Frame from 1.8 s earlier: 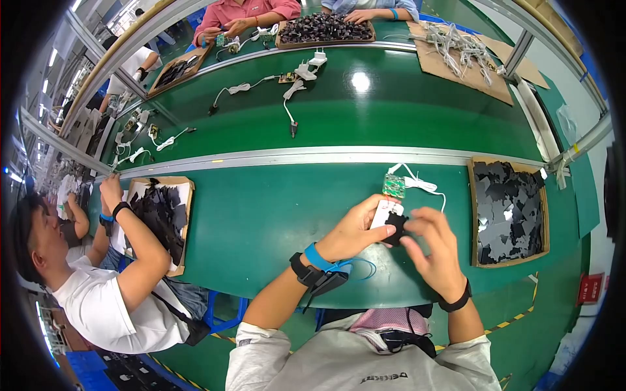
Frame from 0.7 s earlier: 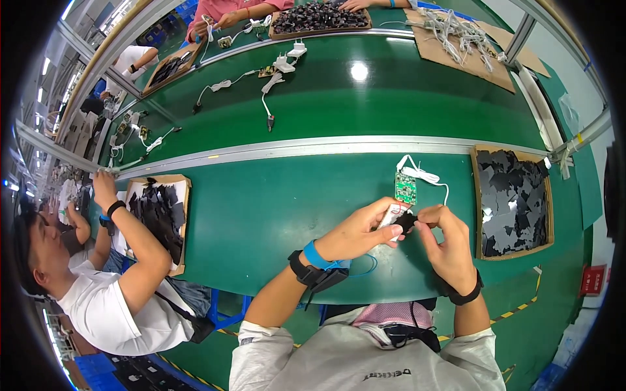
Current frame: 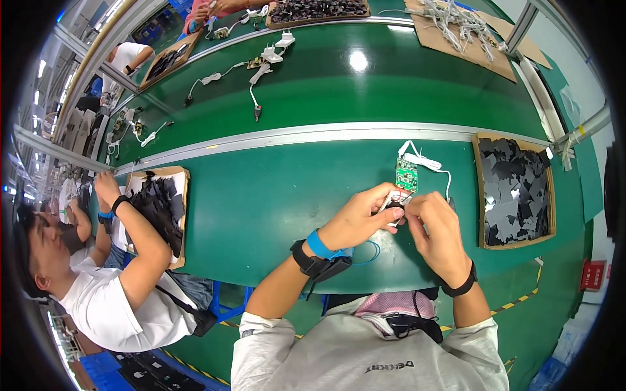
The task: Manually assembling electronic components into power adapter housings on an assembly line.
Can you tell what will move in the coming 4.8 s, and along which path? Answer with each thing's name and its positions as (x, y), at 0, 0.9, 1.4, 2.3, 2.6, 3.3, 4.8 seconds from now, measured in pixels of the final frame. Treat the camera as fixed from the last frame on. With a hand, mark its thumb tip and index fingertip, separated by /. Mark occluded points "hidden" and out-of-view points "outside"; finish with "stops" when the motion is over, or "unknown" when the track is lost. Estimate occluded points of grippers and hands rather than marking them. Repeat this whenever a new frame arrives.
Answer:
white power adapter with circuit board and cable: (399, 195) (400, 205) (421, 199) (440, 187) (436, 186) (429, 181) (425, 190)
left hand: (401, 210)/(408, 196) (400, 203)/(406, 197) (424, 188)/(430, 177) (432, 173)/(445, 159) (432, 174)/(446, 159) (422, 168)/(438, 161) (438, 199)/(447, 171)
right hand: (413, 215)/(412, 210) (426, 228)/(420, 209) (432, 222)/(430, 210) (455, 195)/(449, 181) (453, 195)/(446, 182) (442, 196)/(429, 178) (442, 186)/(442, 150)

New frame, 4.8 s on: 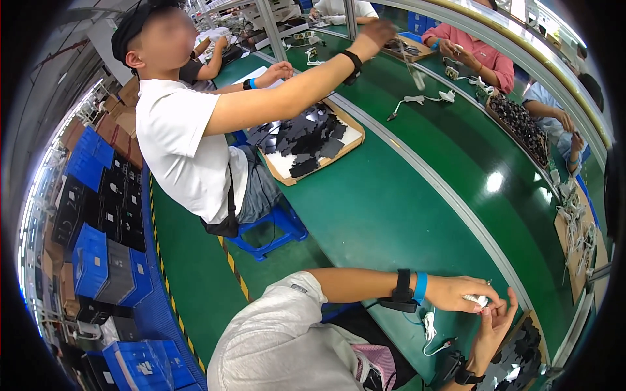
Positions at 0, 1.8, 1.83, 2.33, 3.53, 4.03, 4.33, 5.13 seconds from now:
white power adapter with circuit board and cable: (477, 299) (478, 269) (478, 271) (478, 286) (482, 296) (486, 307) (488, 307) (495, 306)
left hand: (480, 311)/(499, 300) (480, 265)/(489, 258) (480, 265)/(489, 258) (485, 271)/(493, 274) (489, 281)/(494, 289) (490, 306)/(497, 305) (492, 309)/(500, 302) (491, 320)/(507, 307)
right hand: (487, 307)/(506, 287) (464, 299)/(482, 278) (465, 299)/(482, 278) (472, 305)/(486, 290) (474, 312)/(486, 300) (492, 317)/(504, 309) (494, 317)/(506, 312) (498, 321)/(512, 312)

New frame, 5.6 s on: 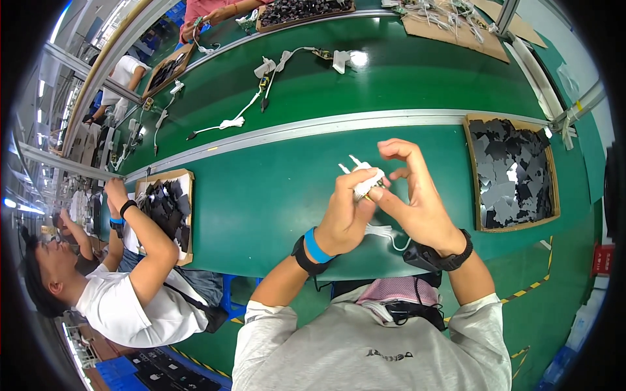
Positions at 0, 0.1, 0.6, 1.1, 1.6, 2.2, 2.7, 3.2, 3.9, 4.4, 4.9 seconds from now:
white power adapter with circuit board and cable: (368, 183) (371, 185) (374, 167) (386, 166) (400, 170) (382, 227) (415, 43) stops
white power adapter with circuit board and cable: (337, 60) (337, 60) (337, 60) (337, 60) (337, 60) (337, 60) (337, 60) (313, 67) (337, 122) (300, 113) (432, 192)
left hand: (372, 204)/(369, 170) (374, 203)/(376, 172) (374, 172)/(375, 153) (386, 176)/(385, 151) (392, 173)/(390, 147) (382, 252)/(366, 204) (367, 74)/(353, 44) (305, 72)/(302, 62) (323, 106)/(315, 92) (305, 111)/(300, 99) (389, 178)/(379, 131)
right hand: (376, 190)/(381, 152) (376, 191)/(379, 150) (381, 184)/(378, 162) (395, 181)/(393, 165) (404, 194)/(402, 157) (432, 238)/(429, 224) (492, 178)/(496, 150) (466, 230)/(465, 211) (453, 234)/(451, 216) (450, 235)/(448, 217) (427, 213)/(441, 167)

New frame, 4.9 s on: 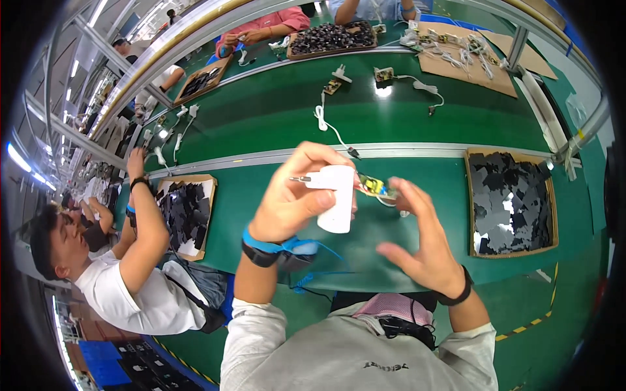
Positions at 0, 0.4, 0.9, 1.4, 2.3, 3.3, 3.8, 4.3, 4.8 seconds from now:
white power adapter with circuit board and cable: (338, 195) (360, 197) (390, 225) (377, 192) (390, 197) (406, 196) (409, 205) (397, 199) (402, 201)
black insulating sheet: hidden hidden hidden hidden (476, 199) (407, 207) (407, 208) (394, 192) (398, 191)
left hand: (332, 191)/(337, 155) (359, 200)/(356, 163) (382, 227)/(393, 211) (378, 196)/(383, 179) (393, 199)/(398, 185) (402, 196)/(410, 187) (407, 209)/(414, 203) (395, 193)/(403, 184) (398, 196)/(406, 181)
right hand: (389, 233)/(399, 190) (411, 216)/(407, 195) (433, 205)/(421, 186) (494, 226)/(495, 204) (484, 209)/(487, 205) (416, 208)/(412, 197) (433, 204)/(422, 186) (406, 234)/(404, 214) (412, 218)/(409, 206)

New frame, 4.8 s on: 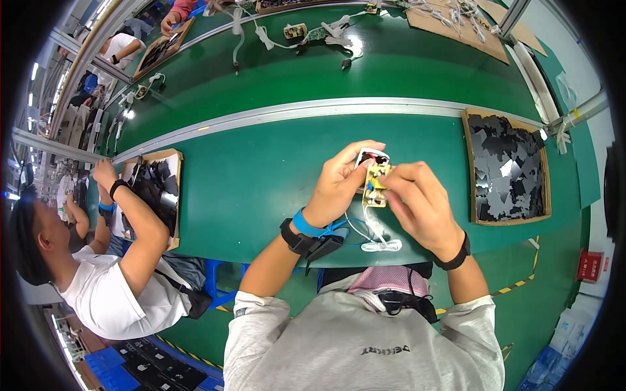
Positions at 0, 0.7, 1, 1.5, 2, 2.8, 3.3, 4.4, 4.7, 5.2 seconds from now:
white power adapter with circuit board and cable: (375, 174) (373, 165) (367, 162) (376, 168) (372, 169) (367, 162) (368, 165) (370, 166) (373, 162) (377, 166)
left hand: (370, 164)/(380, 144) (358, 152)/(379, 145) (351, 153)/(374, 145) (372, 177)/(383, 158) (373, 178)/(383, 161) (375, 181)/(380, 155) (376, 183)/(380, 163) (375, 176)/(376, 151) (377, 172)/(375, 144) (382, 176)/(380, 147)
right hand: (390, 193)/(385, 180) (381, 189)/(373, 173) (383, 182)/(377, 170) (394, 170)/(399, 155) (390, 173)/(397, 160) (388, 176)/(392, 155) (385, 175)/(396, 157) (379, 181)/(376, 152) (384, 178)/(386, 160) (388, 181)/(387, 162)

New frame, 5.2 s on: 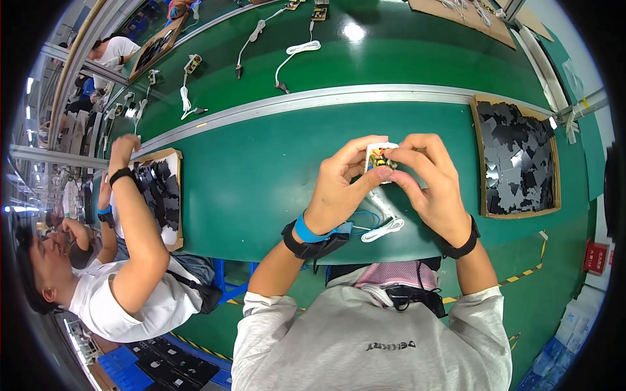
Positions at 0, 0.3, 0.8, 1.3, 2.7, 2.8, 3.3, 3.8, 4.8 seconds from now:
white power adapter with circuit board and cable: (381, 159) (381, 158) (375, 145) (295, 303) (414, 15) stops
white power adapter with circuit board and cable: (320, 11) (320, 11) (320, 11) (320, 11) (299, 85) (362, 193) (464, 238) (438, 211) (411, 163)
left hand: (387, 170)/(384, 138) (385, 171)/(383, 138) (377, 157)/(376, 128) (292, 270)/(266, 224) (267, 31)/(284, 23) (319, 105)/(338, 88) (395, 180)/(402, 159) (423, 228)/(428, 208) (411, 174)/(416, 147)
right hand: (394, 175)/(392, 155) (394, 174)/(390, 152) (399, 184)/(400, 156) (428, 240)/(425, 183) (443, 221)/(445, 187) (412, 211)/(417, 173) (464, 205)/(438, 185) (468, 191)/(446, 157) (501, 172)/(502, 154)

